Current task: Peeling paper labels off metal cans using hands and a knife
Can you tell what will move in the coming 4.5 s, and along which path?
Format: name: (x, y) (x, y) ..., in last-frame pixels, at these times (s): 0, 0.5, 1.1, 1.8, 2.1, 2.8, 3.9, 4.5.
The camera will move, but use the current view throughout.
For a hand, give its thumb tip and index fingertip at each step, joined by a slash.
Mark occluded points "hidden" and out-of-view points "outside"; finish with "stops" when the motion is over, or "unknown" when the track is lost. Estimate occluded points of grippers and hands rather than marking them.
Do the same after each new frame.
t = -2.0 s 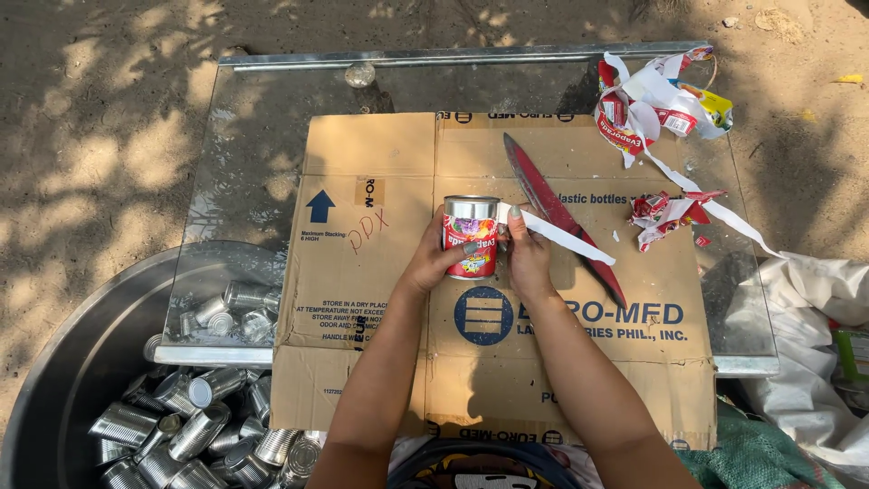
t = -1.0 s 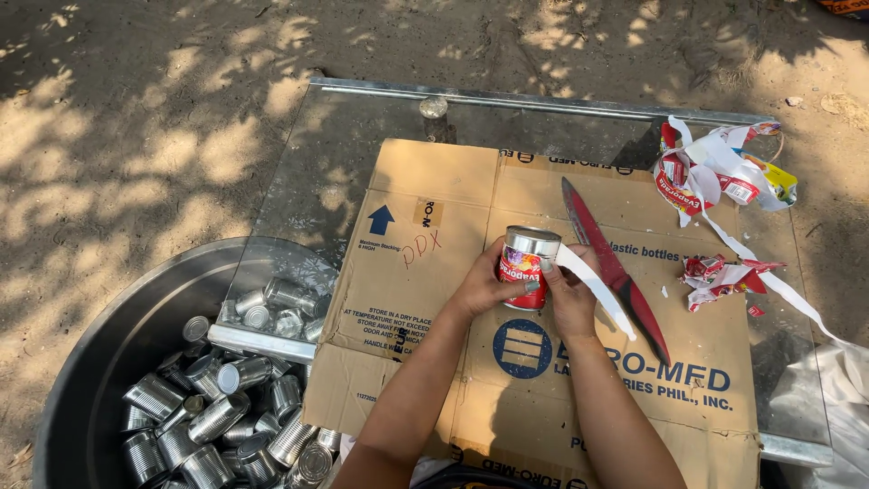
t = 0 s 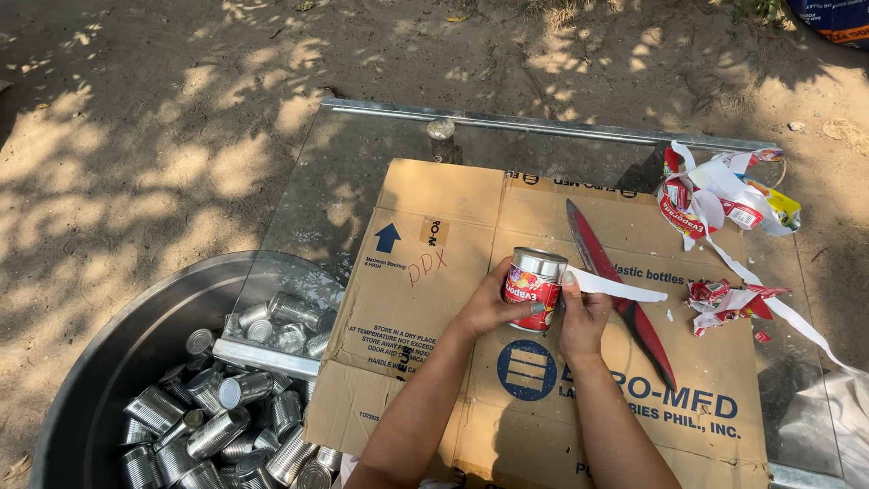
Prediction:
tin can: (534, 288) (538, 291) (540, 285) (533, 286) (529, 286) (524, 285) (518, 286) (511, 282)
long red and white paper label strip: (611, 287) (614, 301) (625, 313) (627, 310) (626, 305) (627, 304) (605, 319) (626, 312)
left hand: (538, 316)/(531, 270) (539, 320)/(528, 259) (539, 310)/(533, 271) (537, 308)/(529, 271) (528, 302)/(527, 275) (530, 307)/(524, 264) (526, 300)/(514, 256) (501, 290)/(510, 258)
right hand: (566, 281)/(565, 275) (564, 274)/(566, 278) (579, 271)/(572, 279) (574, 271)/(573, 275) (569, 270)/(571, 265) (572, 269)/(569, 274) (548, 279)/(545, 276) (554, 276)/(557, 272)

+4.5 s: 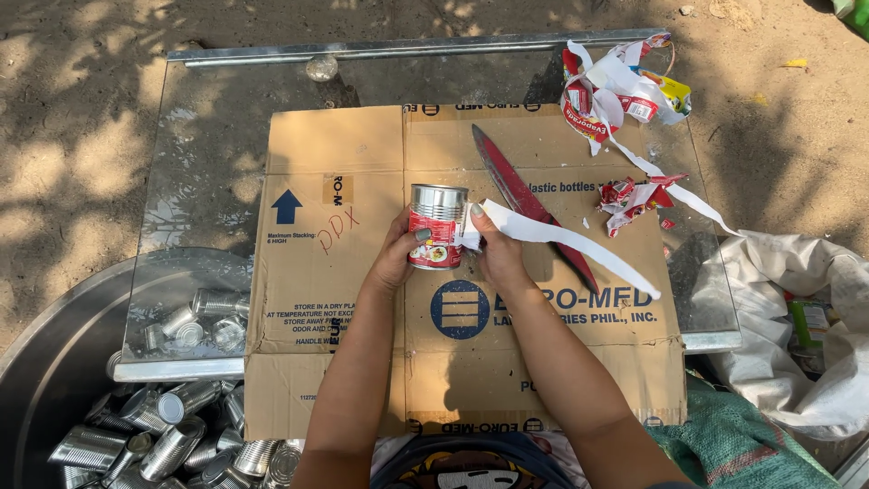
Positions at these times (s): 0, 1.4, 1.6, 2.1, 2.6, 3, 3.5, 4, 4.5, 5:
long red and white paper label strip: (550, 234) (541, 197) (555, 210) (520, 209) (559, 216) (565, 214) (545, 214) (556, 213) (538, 206) (547, 221)
left hand: (425, 238)/(431, 202) (446, 234)/(433, 205) (447, 236)/(435, 205) (452, 249)/(437, 207) (452, 248)/(442, 208) (455, 247)/(435, 201) (454, 250)/(440, 211) (451, 242)/(434, 208) stops
right hand: (476, 213)/(478, 207) (475, 223)/(489, 201) (458, 233)/(470, 215) (477, 198)/(505, 194) (486, 219)/(506, 199) (455, 222)/(477, 222) (488, 212)/(503, 195) (486, 206)/(490, 202) (466, 218)/(482, 199) (461, 224)/(481, 202)

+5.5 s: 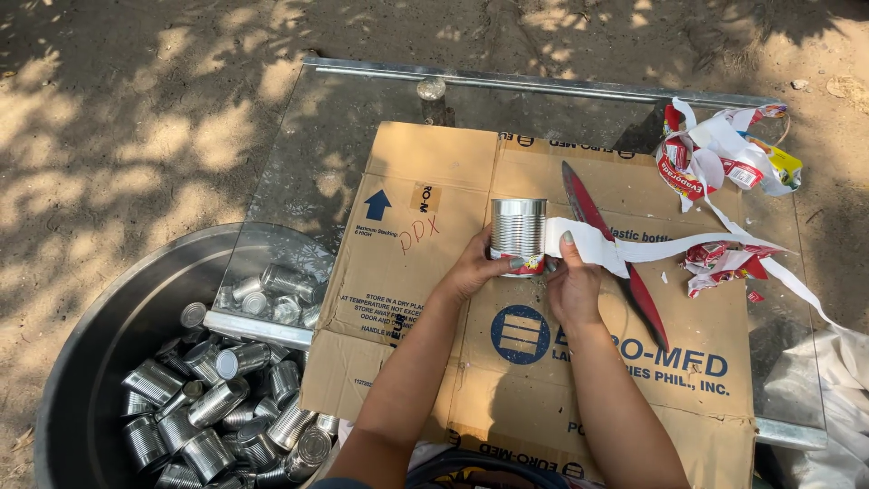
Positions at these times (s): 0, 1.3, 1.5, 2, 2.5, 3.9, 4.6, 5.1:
right hand: (568, 232)/(569, 228) (553, 248)/(565, 228) (554, 249)/(566, 228) (556, 246)/(568, 229) (555, 248)/(568, 232) (551, 254)/(566, 238) (531, 250)/(545, 243) (539, 249)/(543, 246)

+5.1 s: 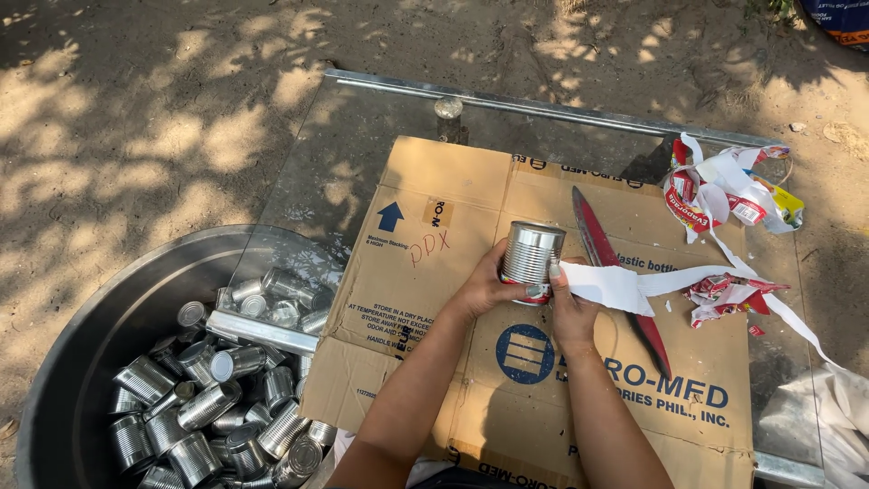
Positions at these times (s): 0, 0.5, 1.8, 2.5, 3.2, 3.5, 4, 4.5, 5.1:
tin can: (531, 261) (531, 262) (523, 254) (520, 251) (512, 250) (508, 251) (491, 242) (505, 243) (505, 239)
long red and white paper label strip: (638, 287) (641, 283) (647, 274) (657, 273) (654, 272) (654, 270) (659, 275) (687, 230) (700, 212)
left hand: (535, 296)/(528, 254) (534, 293)/(529, 252) (528, 287)/(516, 239) (513, 271)/(510, 226) (508, 276)/(510, 240) (504, 276)/(506, 240) (476, 254)/(490, 232) (491, 261)/(503, 240) (511, 272)/(504, 227)
right hand: (550, 268)/(553, 266) (564, 267)/(569, 263) (544, 264)/(552, 255) (557, 257)/(555, 262) (557, 256)/(552, 260) (555, 255)/(558, 261) (528, 275)/(539, 263) (711, 149)/(669, 164) (532, 255)/(526, 222)

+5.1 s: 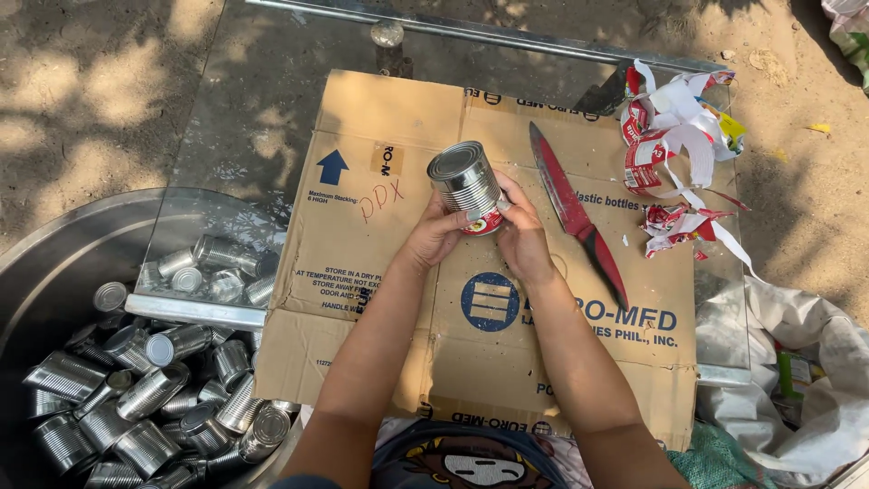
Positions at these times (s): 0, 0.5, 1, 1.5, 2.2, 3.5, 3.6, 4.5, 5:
tin can: (467, 186) (474, 192) (474, 192) (473, 192) (474, 193) (482, 200) stops
left hand: (474, 221)/(464, 171) (484, 233)/(470, 183) (482, 232)/(468, 184) (483, 229)/(468, 183) (480, 234)/(467, 189) (468, 208)/(474, 183) (468, 206)/(474, 183) (466, 203)/(474, 187) (468, 199)/(477, 184)
right hand: (500, 204)/(490, 166) (500, 224)/(496, 181) (508, 215)/(499, 182) (502, 220)/(497, 171) (514, 216)/(496, 171) (517, 215)/(510, 215) (518, 215)/(511, 216) (521, 213)/(512, 212) (512, 211)/(512, 210)

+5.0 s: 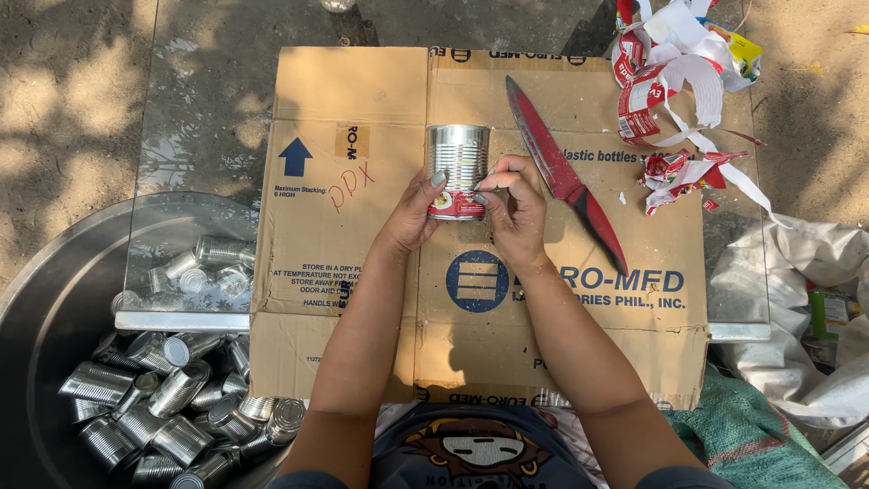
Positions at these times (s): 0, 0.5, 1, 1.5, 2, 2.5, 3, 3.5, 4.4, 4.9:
tin can: (458, 171) (463, 173) (461, 168) (455, 165) (443, 161) (437, 163) (438, 164) (445, 179) stops
left hand: (440, 176)/(452, 156) (444, 179)/(456, 159) (438, 176)/(453, 164) (444, 179)/(448, 149) (439, 190)/(429, 142) (451, 199)/(430, 149) (450, 199)/(433, 151) (463, 221)/(442, 166) (452, 220)/(445, 168) (452, 222)/(446, 166)
right hand: (479, 190)/(481, 188) (489, 190)/(486, 192) (481, 188)/(482, 190) (490, 179)/(494, 177) (492, 172)/(494, 184) (463, 191)/(485, 185) (470, 189)/(492, 192) (495, 198)/(496, 208) (492, 207)/(490, 204) (471, 215)/(487, 180)

